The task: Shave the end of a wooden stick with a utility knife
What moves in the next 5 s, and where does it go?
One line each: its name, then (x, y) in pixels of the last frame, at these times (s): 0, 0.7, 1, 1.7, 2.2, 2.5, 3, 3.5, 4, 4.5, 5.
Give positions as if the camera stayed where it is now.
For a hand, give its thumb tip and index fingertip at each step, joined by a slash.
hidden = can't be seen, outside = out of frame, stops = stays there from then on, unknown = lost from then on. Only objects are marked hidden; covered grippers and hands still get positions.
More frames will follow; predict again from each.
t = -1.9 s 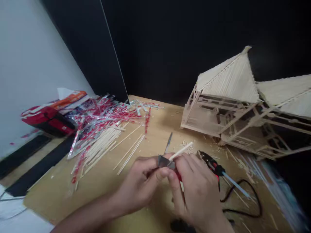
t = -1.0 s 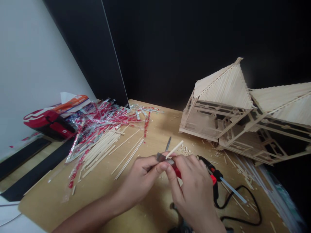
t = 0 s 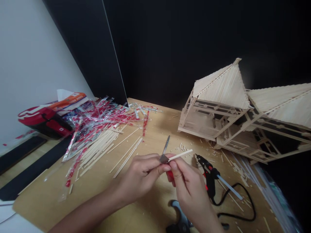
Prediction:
thin wooden stick: (173, 158) (172, 154) (174, 152) (165, 147) (166, 150) (169, 156) (168, 152) (167, 154) (167, 155) (169, 159) (164, 146)
red and black utility knife: (171, 173) (171, 171) (181, 169) (178, 167) (178, 169) (183, 184) (180, 178) (179, 176) (179, 177) (182, 184) (177, 166)
left hand: (169, 168)/(173, 177) (171, 162)/(171, 178) (170, 160)/(176, 163) (161, 152)/(168, 152) (163, 156)/(169, 158) (164, 162)/(170, 158) (166, 157)/(173, 161) (166, 158)/(170, 165) (164, 158)/(172, 162) (162, 168)/(169, 159) (161, 153)/(169, 145)
right hand: (171, 165)/(168, 177) (172, 161)/(170, 176) (167, 164)/(169, 168) (172, 159)/(168, 165) (171, 159)/(170, 168) (172, 159)/(172, 173) (174, 156)/(172, 169) (172, 158)/(172, 171) (171, 158)/(172, 172) (171, 158)/(172, 173) (174, 161)/(164, 154)

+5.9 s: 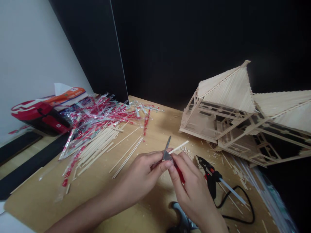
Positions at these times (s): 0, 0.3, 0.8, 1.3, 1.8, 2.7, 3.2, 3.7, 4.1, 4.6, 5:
thin wooden stick: (173, 151) (175, 154) (177, 155) (179, 154) (178, 156) (177, 153) (176, 153) (176, 154) (175, 153) (175, 149) (170, 149)
left hand: (172, 163)/(178, 163) (171, 164)/(171, 174) (171, 163)/(172, 172) (175, 165)/(182, 163) (171, 165)/(172, 175) (174, 163)/(174, 171) (173, 164)/(177, 168) (171, 164)/(171, 175) (170, 162)/(174, 166) (169, 157)/(177, 152) (165, 154)/(172, 150)
right hand: (171, 167)/(164, 160) (172, 167)/(169, 171) (174, 169)/(171, 171) (174, 168)/(170, 169) (173, 170)/(170, 175) (172, 168)/(166, 169) (172, 168)/(166, 169) (171, 169)/(164, 170) (171, 168)/(167, 170) (171, 164)/(167, 160) (179, 163)/(170, 158)

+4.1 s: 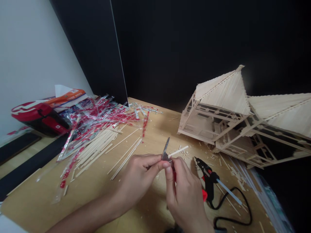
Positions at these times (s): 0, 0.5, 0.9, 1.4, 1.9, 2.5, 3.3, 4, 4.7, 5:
thin wooden stick: (173, 154) (172, 150) (168, 149) (168, 151) (170, 157) (170, 153) (173, 153) (174, 154) (169, 149) (169, 151)
red and black utility knife: (175, 173) (179, 171) (182, 171) (181, 171) (182, 186) (181, 172) (179, 172) (178, 172) (182, 175) (182, 174)
left hand: (168, 163)/(172, 166) (167, 157)/(175, 153) (163, 155)/(170, 151) (164, 157)/(168, 163) (167, 162)/(171, 169) (167, 158)/(172, 158) (171, 170)/(174, 169) (171, 163)/(178, 167) (166, 156)/(173, 148) (167, 156)/(175, 154)
right hand: (169, 168)/(165, 170) (168, 164)/(165, 160) (176, 163)/(168, 159) (174, 163)/(168, 167) (173, 161)/(169, 172) (173, 167)/(164, 165) (171, 167)/(166, 165) (169, 165)/(168, 160) (179, 162)/(172, 164) (177, 162)/(171, 166)

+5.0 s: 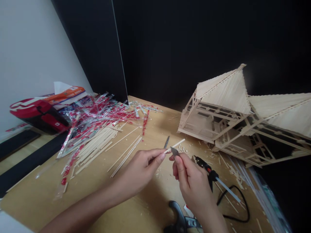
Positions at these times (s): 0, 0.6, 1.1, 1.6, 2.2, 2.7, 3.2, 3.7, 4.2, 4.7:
thin wooden stick: (170, 150) (171, 155) (172, 152) (171, 153) (173, 157) (172, 155) (171, 157) (170, 147) stops
red and black utility knife: (182, 172) (183, 184) (183, 176) (183, 174) (183, 178) (182, 176) (183, 178) (182, 168) (178, 167) (177, 168)
left hand: (167, 154)/(175, 152) (167, 160)/(172, 166) (169, 158)/(178, 151) (167, 162)/(175, 154) (173, 162)/(182, 162) (170, 160)/(178, 159) (168, 165)/(176, 163) (165, 156)/(172, 148) (169, 163)/(171, 146) (165, 158)/(172, 148)
right hand: (177, 160)/(171, 164) (175, 157)/(171, 169) (179, 159)/(175, 167) (177, 159)/(174, 168) (178, 160)/(175, 170) (179, 161)/(174, 168) (177, 161)/(175, 172) (175, 161)/(167, 156) (171, 163)/(165, 151) (169, 162)/(165, 151)

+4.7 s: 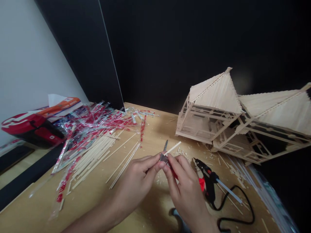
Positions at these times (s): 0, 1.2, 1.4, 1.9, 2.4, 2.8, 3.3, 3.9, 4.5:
thin wooden stick: (168, 152) (165, 154) (165, 154) (167, 161) (166, 160) (166, 159) (167, 161) (163, 152) (167, 156)
red and black utility knife: (176, 174) (178, 174) (178, 173) (179, 177) (179, 177) (179, 177) (179, 181) (177, 174) (176, 176)
left hand: (163, 164)/(170, 154) (161, 159)/(168, 157) (162, 160)/(168, 157) (165, 164)/(174, 165) (165, 165)/(169, 174) (164, 164)/(168, 173) (166, 167)/(169, 176) (161, 160)/(168, 159) (169, 168)/(176, 160)
right hand: (167, 168)/(163, 156) (173, 166)/(166, 168) (172, 166)/(167, 169) (173, 168)/(169, 177) (174, 169)/(169, 175) (172, 168)/(168, 174) (172, 166)/(170, 175) (169, 171)/(162, 158) (169, 171)/(162, 161)

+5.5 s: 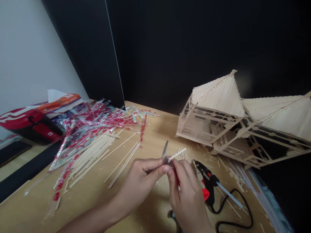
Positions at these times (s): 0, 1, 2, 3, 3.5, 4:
thin wooden stick: (172, 158) (168, 158) (170, 168) (179, 161) (170, 161) (169, 162)
red and black utility knife: (177, 179) (183, 183) (188, 198) (187, 199) (185, 193) (186, 194)
left hand: (171, 167)/(176, 164) (165, 161)/(171, 161) (170, 171)/(177, 182) (168, 173)/(176, 178) (167, 164)/(169, 181) (167, 166)/(167, 184)
right hand: (171, 170)/(167, 161) (177, 168)/(173, 174) (174, 165)/(171, 180) (174, 165)/(172, 183) (176, 167)/(174, 180) (175, 167)/(174, 181)

